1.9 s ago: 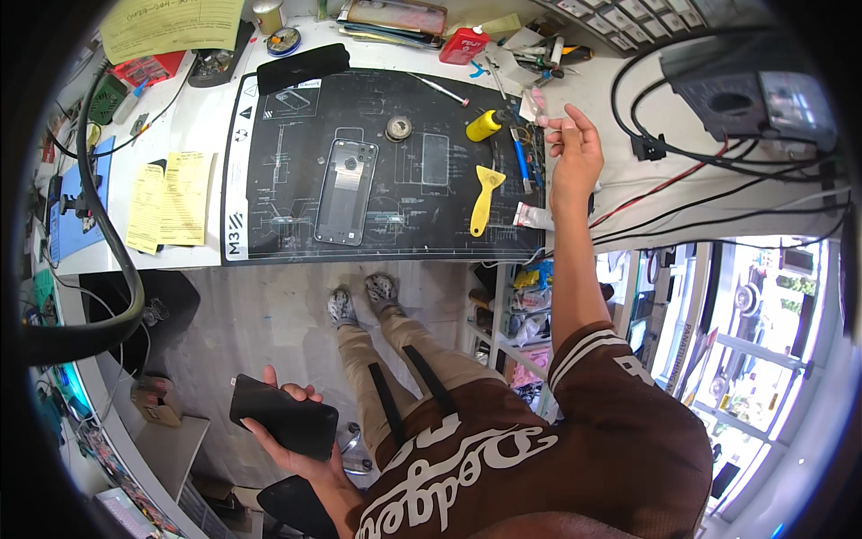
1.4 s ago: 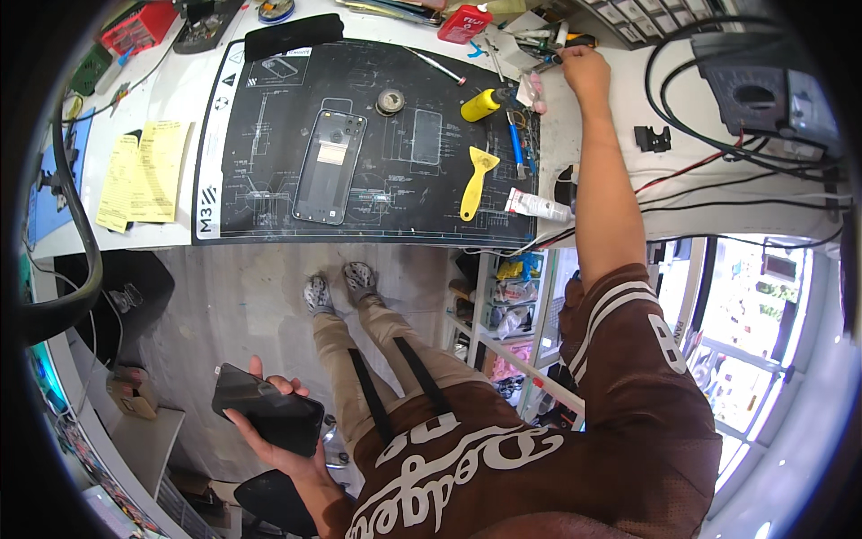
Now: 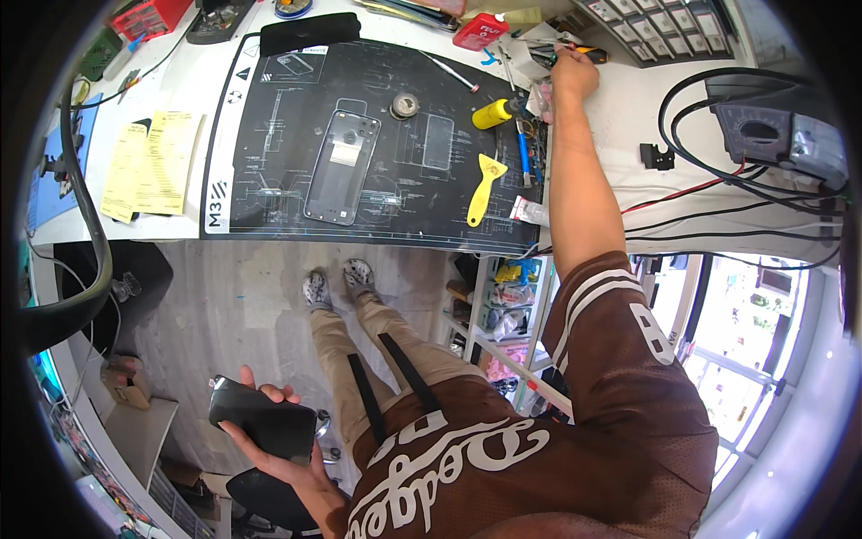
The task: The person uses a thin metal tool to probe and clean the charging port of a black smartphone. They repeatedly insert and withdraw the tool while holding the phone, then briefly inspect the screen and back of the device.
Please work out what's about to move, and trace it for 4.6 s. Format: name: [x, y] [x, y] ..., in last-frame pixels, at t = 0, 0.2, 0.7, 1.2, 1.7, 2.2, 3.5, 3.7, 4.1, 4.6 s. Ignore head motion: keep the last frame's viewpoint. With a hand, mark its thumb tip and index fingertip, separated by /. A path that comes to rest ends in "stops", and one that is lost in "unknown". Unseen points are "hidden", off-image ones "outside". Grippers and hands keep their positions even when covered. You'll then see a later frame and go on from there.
black smartphone: [263, 419] [259, 418] [256, 415] [252, 405] [264, 407] [313, 491] [655, 496] [665, 505] [666, 518] [656, 525]
metal tweezers: hidden hidden [576, 46] [608, 60] [517, 207] [504, 467] [658, 515] [660, 517] [665, 519] [659, 523]
left hand: [220, 422]/[243, 369] [217, 422]/[239, 367] [213, 418]/[237, 362] [209, 414]/[236, 353] [207, 409]/[239, 344] [204, 497]/[347, 429] [688, 518]/[700, 480] [702, 518]/[705, 483] [706, 538]/[707, 504] outside/[700, 508]
right hand: [559, 43]/[561, 52] [563, 43]/[567, 53] [569, 45]/[569, 51] [623, 62]/[618, 64] [543, 188]/[493, 163] [523, 466]/[496, 434] [654, 523]/[662, 513] [657, 524]/[670, 512] [662, 527]/[668, 515] [653, 534]/[662, 524]

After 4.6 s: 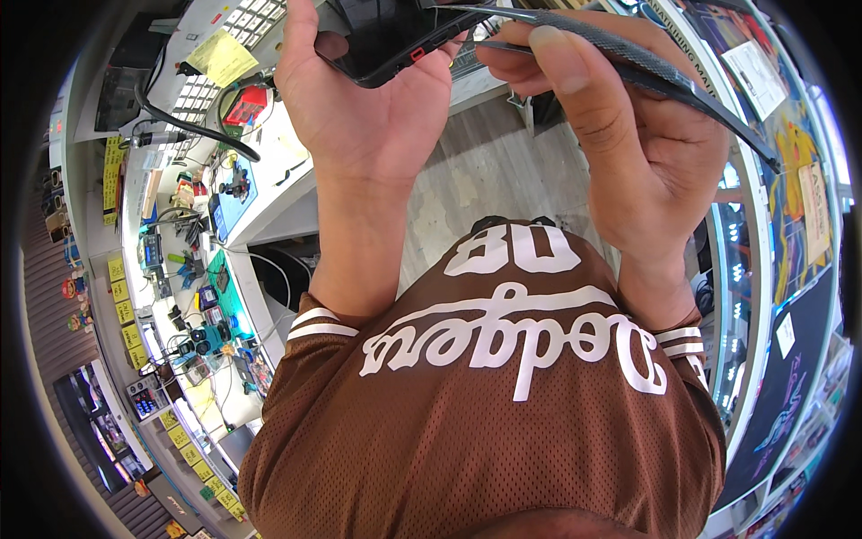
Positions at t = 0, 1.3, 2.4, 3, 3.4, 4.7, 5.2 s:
black smartphone: [397, 30] [397, 45] [389, 50] [386, 44] [365, 40] [258, 95] [317, 51]
metal tweezers: [633, 62] [640, 77] [636, 68] [611, 59] [578, 36] outside outside
left hand: outside outside outside outside [264, 11]/outside [172, 104]/[217, 41] [210, 34]/outside
right hand: [528, 49]/[524, 24] [543, 62]/[538, 44] [538, 57]/[530, 37] [512, 53]/[511, 32] [502, 41]/[470, 16] [278, 33]/[304, 29] outside

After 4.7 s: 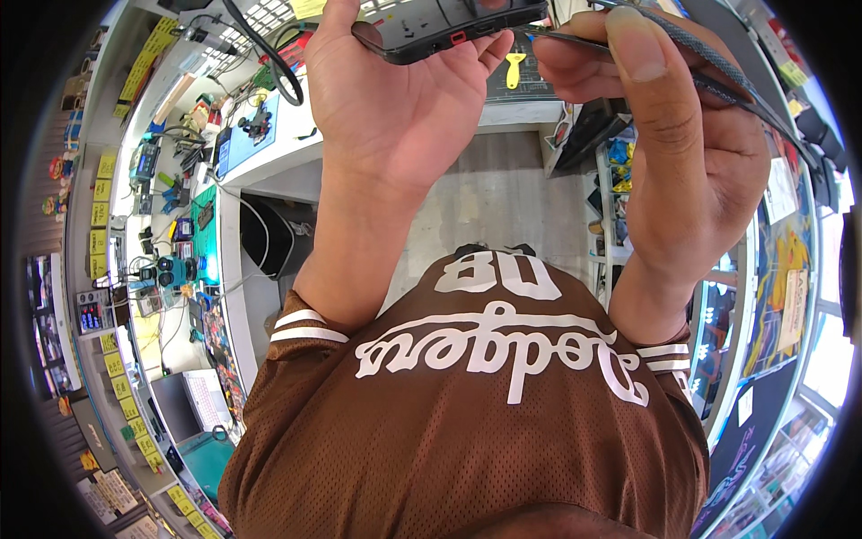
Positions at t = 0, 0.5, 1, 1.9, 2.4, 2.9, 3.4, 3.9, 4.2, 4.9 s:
black smartphone: [444, 22] [528, 24] [562, 28] [549, 21] [568, 44] [535, 43] [439, 21] [442, 9] [451, 5] [456, 5]
metal tweezers: [700, 65] [753, 123] [764, 148] [762, 129] [768, 144] [731, 115] [689, 88] [592, 15] [603, 20] [668, 45]
right hand: [615, 13]/[589, 14] [693, 65]/[676, 61] [694, 103]/[690, 80] [769, 132]/[706, 75] [793, 173]/[746, 103] [815, 243]/[795, 198] [702, 103]/[648, 63] [537, 15]/outside [538, 12]/outside [631, 31]/[586, 3]

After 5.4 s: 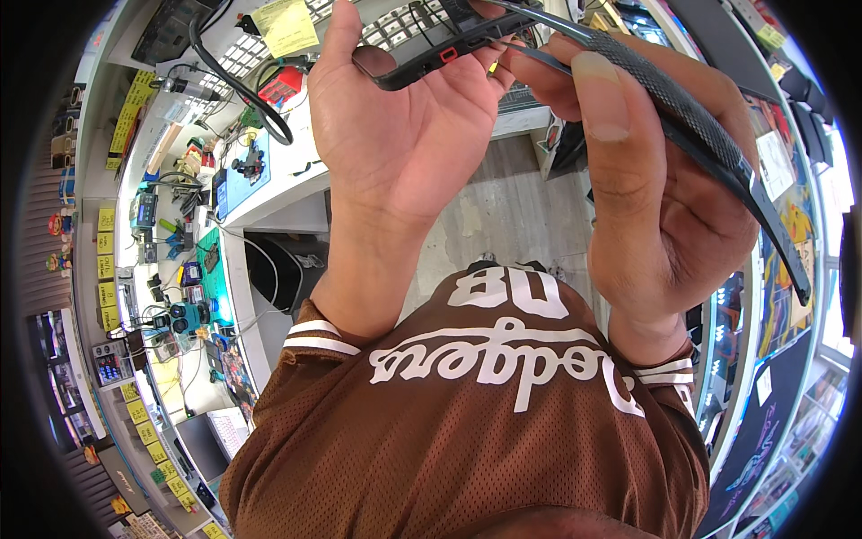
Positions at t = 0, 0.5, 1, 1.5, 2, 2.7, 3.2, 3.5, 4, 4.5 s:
black smartphone: [442, 40] [438, 43] [441, 44] [419, 42] [418, 41] [379, 55] [379, 52] [379, 51] [379, 53] [386, 48]
metal tweezers: [673, 105] [679, 117] [688, 98] [692, 88] [665, 85] [631, 103] [635, 94] [635, 80] [614, 81] [647, 74]
left hand: [352, 10]/outside [347, 0]/outside outside [317, 3]/outside [309, 10]/outside [284, 44]/outside unknown
right hand: [618, 91]/[598, 47] [597, 96]/[567, 48] [595, 80]/[577, 50] [579, 70]/[571, 51] [551, 66]/[557, 51] [527, 96]/[512, 75] [540, 96]/[506, 73] [550, 81]/[505, 70] [542, 103]/[510, 83] [563, 105]/[529, 85]

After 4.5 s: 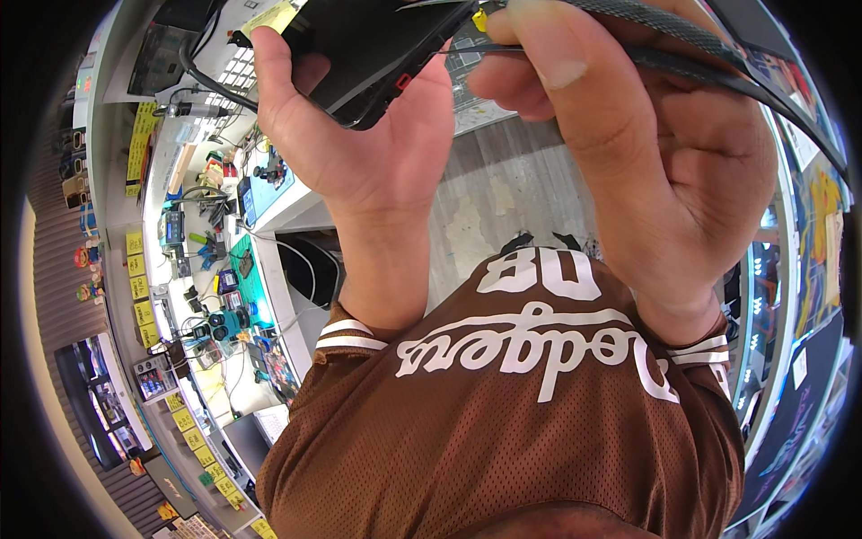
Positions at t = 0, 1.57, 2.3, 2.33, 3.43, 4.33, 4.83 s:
black smartphone: [370, 47] [390, 40] [394, 43] [395, 42] outside hidden [715, 62]
metal tweezers: [667, 43] [657, 24] [654, 41] [649, 44] outside [818, 293] hidden
left hand: [260, 39]/outside outside [289, 2]/outside [288, 1]/outside outside unknown
right hand: [571, 90]/[530, 68] [598, 66]/[554, 50] [603, 61]/[550, 47] [603, 59]/[550, 45] unknown

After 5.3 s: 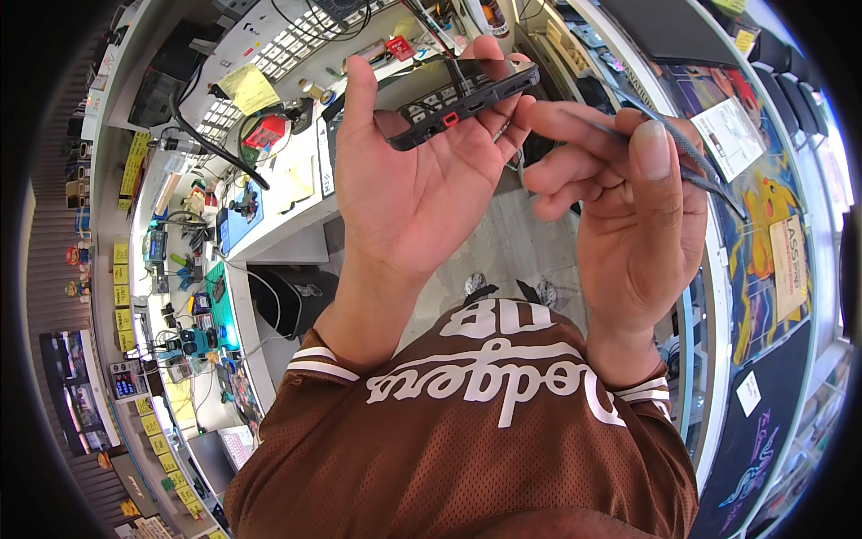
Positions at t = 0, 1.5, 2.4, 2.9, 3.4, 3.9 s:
black smartphone: [451, 100] [484, 88] [458, 84] [460, 162] [438, 159] [422, 153]
metal tweezers: [667, 151] [700, 192] [698, 169] [683, 158] [641, 111] [623, 89]
left hand: [356, 59]/[468, 33] [359, 15]/outside [359, 25]/outside [377, 82]/[547, 61] [349, 79]/[513, 48] [341, 79]/[483, 51]
right hand: [681, 150]/[604, 97] [616, 164]/[614, 140] [674, 162]/[627, 126] [641, 143]/[638, 115] [639, 96]/[577, 93] [637, 86]/[569, 78]

